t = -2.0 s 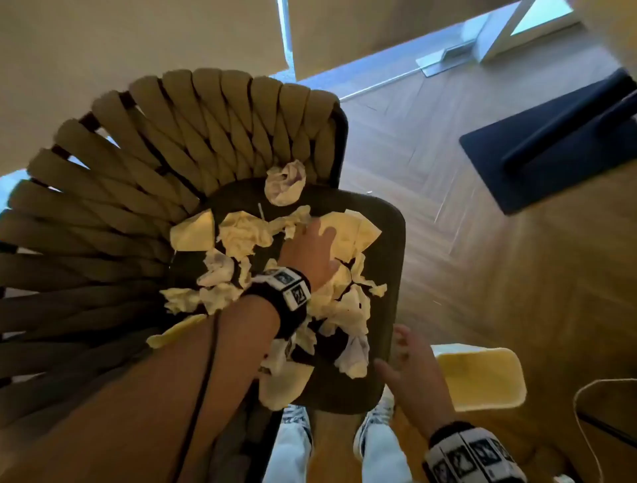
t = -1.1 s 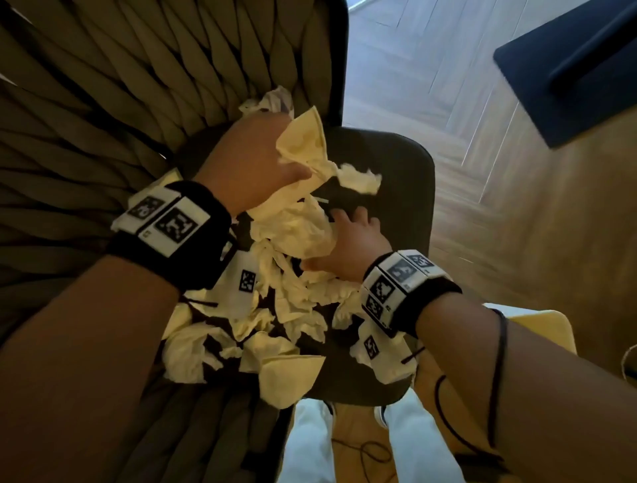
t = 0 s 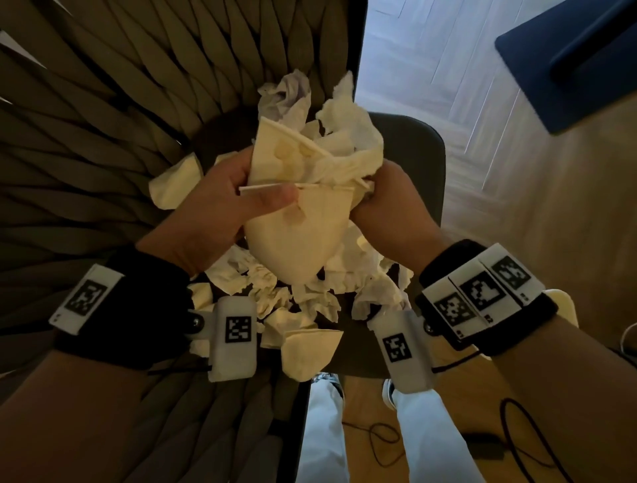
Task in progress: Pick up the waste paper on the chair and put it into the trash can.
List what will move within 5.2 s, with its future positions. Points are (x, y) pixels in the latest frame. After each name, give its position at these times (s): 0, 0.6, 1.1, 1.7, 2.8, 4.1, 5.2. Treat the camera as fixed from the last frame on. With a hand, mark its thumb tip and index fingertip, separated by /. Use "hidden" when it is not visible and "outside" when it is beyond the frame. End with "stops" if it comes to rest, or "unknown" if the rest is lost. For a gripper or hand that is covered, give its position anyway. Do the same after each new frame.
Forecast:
bunch of stained flattened paper cups and tissue: (304, 199) (353, 228) (591, 264) (520, 328) hidden hidden hidden
crushed cream paper cup: hidden hidden hidden hidden (365, 230) (357, 211) (373, 288)
crumpled white paper: (389, 317) (389, 317) (389, 317) (389, 317) (374, 279) (365, 306) (435, 290)
left hand: (298, 190)/(302, 157) (357, 230)/(367, 190) (467, 220)/(458, 185) (485, 227)/(466, 210) (349, 257)/(347, 227) (370, 215)/(346, 172) (373, 287)/(374, 279)
right hand: (328, 186)/(325, 171) (358, 239)/(354, 187) (584, 269)/(588, 249) (522, 327)/(529, 337) (371, 295)/(372, 260) (357, 324)/(359, 279) (429, 303)/(443, 287)

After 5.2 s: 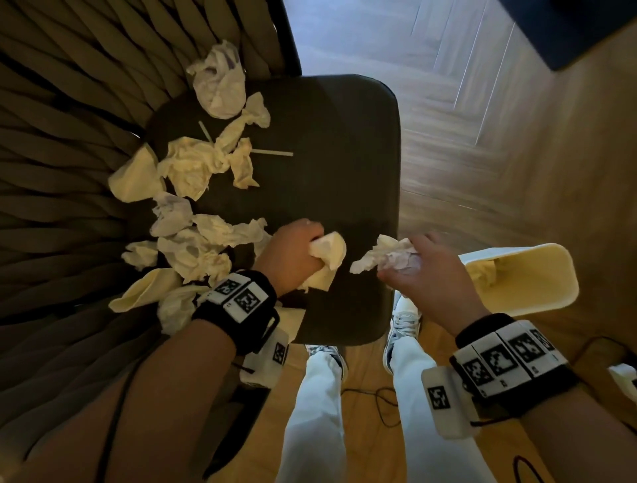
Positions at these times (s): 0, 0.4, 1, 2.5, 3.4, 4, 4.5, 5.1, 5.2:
crushed cream paper cup: (324, 259) (519, 268) (514, 277) hidden hidden hidden hidden hidden hidden
crumpled white paper: (390, 256) (470, 271) (547, 286) hidden hidden hidden hidden hidden hidden
small tissue scrap: hidden (410, 208) (432, 211) (431, 213) hidden hidden hidden hidden hidden
wad of crumpled cream tissues: (207, 244) (207, 244) (207, 244) (207, 244) (207, 244) (243, 232) (230, 255) (228, 248) (228, 244)
folded flattened paper cups: (290, 321) (290, 321) hidden hidden hidden (244, 328) (252, 335) (257, 307) (268, 304)
left hand: (325, 258)/(325, 250) (518, 277)/(514, 249) (511, 281)/(510, 280) (412, 222)/(414, 219) (356, 222)/(354, 223) (211, 220)/(212, 209) (192, 257)/(190, 249) (190, 245)/(188, 232) (188, 236)/(185, 218)
right hand: (378, 269)/(395, 251) (485, 284)/(497, 283) (554, 277)/(541, 288) (515, 269)/(510, 268) (408, 257)/(404, 258) (259, 347)/(240, 288) (251, 334)/(239, 292) (259, 277)/(256, 271) (272, 273)/(272, 271)

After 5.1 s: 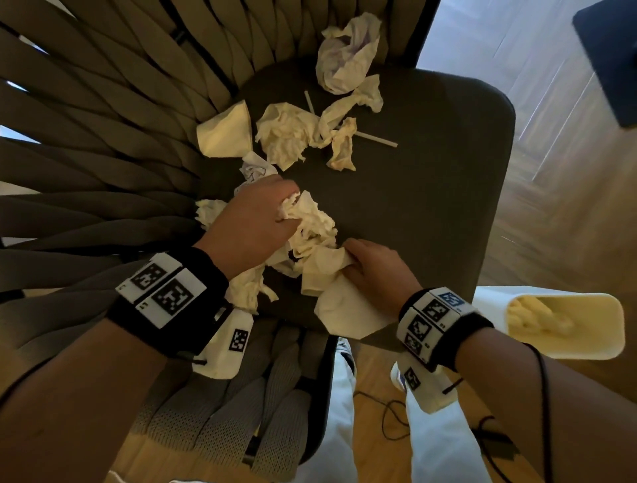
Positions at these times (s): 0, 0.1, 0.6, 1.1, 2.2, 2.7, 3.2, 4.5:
wad of crumpled cream tissues: (307, 227) (310, 223) (340, 241) (609, 250) hidden hidden hidden hidden
folded flattened paper cups: (343, 294) (361, 294) (422, 287) (556, 319) hidden hidden hidden hidden
narrow flattened paper cup: (215, 250) (215, 250) (215, 250) (215, 250) (215, 250) (215, 250) hidden (345, 224)
crumpled tissue with twisted tail: (249, 288) (249, 288) (249, 288) (249, 288) (249, 288) (303, 263) (267, 314) (287, 193)
small cream tissue wad: (209, 212) (209, 212) (209, 212) (209, 212) (209, 212) (209, 212) (209, 212) (227, 194)
left hand: (297, 214)/(293, 200) (299, 203)/(296, 184) (330, 235)/(338, 210) (579, 243)/(575, 214) (552, 287)/(549, 290) (281, 296)/(304, 250) (255, 307)/(265, 299) (285, 204)/(270, 168)
right hand: (344, 263)/(339, 257) (363, 262)/(360, 260) (434, 259)/(435, 261) (579, 298)/(573, 299) (552, 282)/(541, 278) (371, 280)/(364, 271) (297, 226)/(282, 207) (347, 213)/(351, 212)

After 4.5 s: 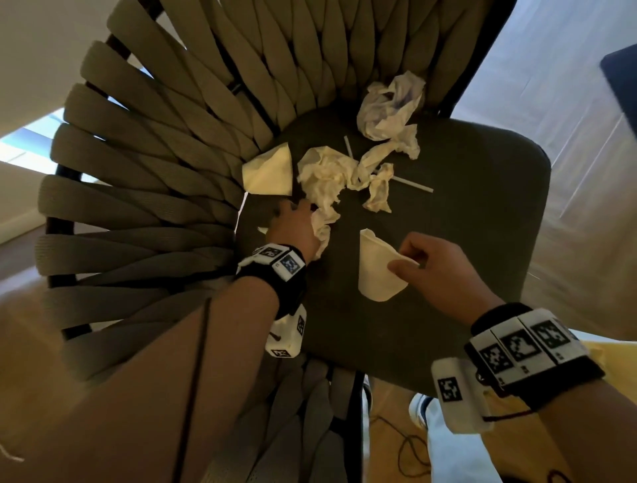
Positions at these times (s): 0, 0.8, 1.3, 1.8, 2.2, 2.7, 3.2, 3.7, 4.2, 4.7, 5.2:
narrow flattened paper cup: (380, 265) outside (612, 364) (612, 364) (612, 364) (612, 364) hidden hidden hidden hidden hidden
crumpled tissue with twisted tail: (321, 229) outside (607, 372) hidden hidden hidden hidden hidden hidden hidden hidden
large white paper ball: (390, 106) (390, 106) (390, 106) (390, 106) (390, 106) (378, 124) (452, 139) (477, 189) (436, 200) (412, 184) (299, 177)
bunch of crumpled paper, tissue and straw: (327, 173) (327, 173) (327, 173) (327, 173) (327, 173) (332, 178) (334, 216) (393, 210) (358, 248) (338, 250) (262, 208)
left hand: (322, 242)/(308, 207) outside (595, 401)/(612, 371) (573, 323)/(563, 321) (336, 214)/(325, 216) (318, 168)/(315, 158) (326, 198)/(333, 173) (385, 208)/(405, 182) (357, 238)/(366, 214) (336, 239)/(341, 235) (255, 195)/(241, 180)
right hand: (388, 262)/(393, 262) outside outside (591, 340)/(588, 334) (420, 222)/(430, 159) (374, 144)/(380, 101) (432, 157)/(455, 122) (457, 205)/(480, 174) (416, 217)/(437, 182) (394, 204)/(412, 167) (278, 174)/(293, 158)

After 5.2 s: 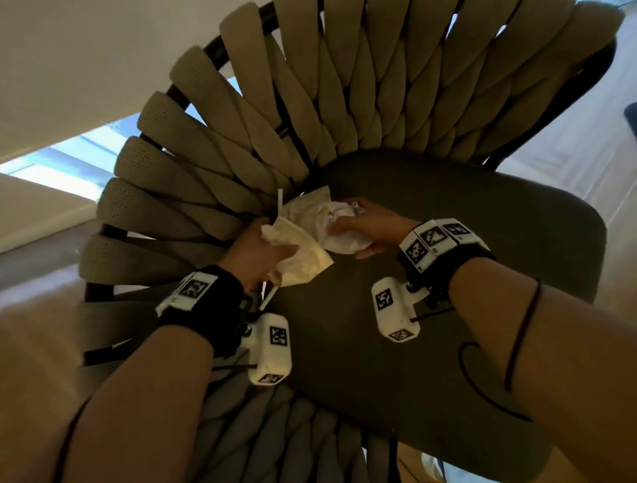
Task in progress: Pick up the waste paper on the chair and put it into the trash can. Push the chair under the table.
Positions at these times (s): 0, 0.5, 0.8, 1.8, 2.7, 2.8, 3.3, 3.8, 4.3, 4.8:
large white paper ball: (344, 227) (345, 228) (368, 240) outside outside outside hidden hidden hidden hidden
bunch of crumpled paper, tissue and straw: (299, 253) (314, 260) (327, 271) outside outside outside hidden hidden hidden hidden
wide flattened paper cup: (307, 207) (311, 203) (337, 202) outside outside outside outside outside hidden hidden
left hand: (298, 245)/(281, 225) (323, 257)/(317, 238) (334, 265)/(339, 231) outside outside outside outside outside outside (61, 187)/(117, 154)
right hand: (325, 225)/(337, 205) (336, 220)/(331, 221) (353, 233)/(344, 226) outside outside outside outside outside (75, 230)/(154, 234) (81, 250)/(142, 268)

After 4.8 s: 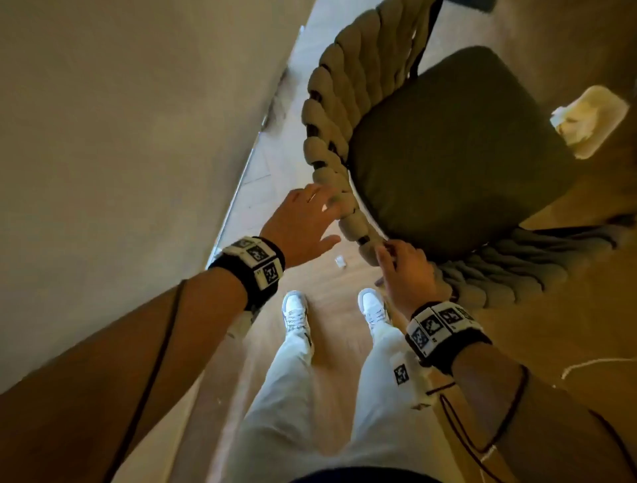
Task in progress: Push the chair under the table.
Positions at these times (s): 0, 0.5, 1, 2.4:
woven-back chair: (443, 164) (443, 164) (443, 164) outside
left hand: (340, 239)/(339, 206) (358, 233)/(362, 198) (421, 175)/(406, 150) outside
right hand: (377, 248)/(383, 248) (368, 251)/(388, 243) (438, 186)/(452, 177) outside

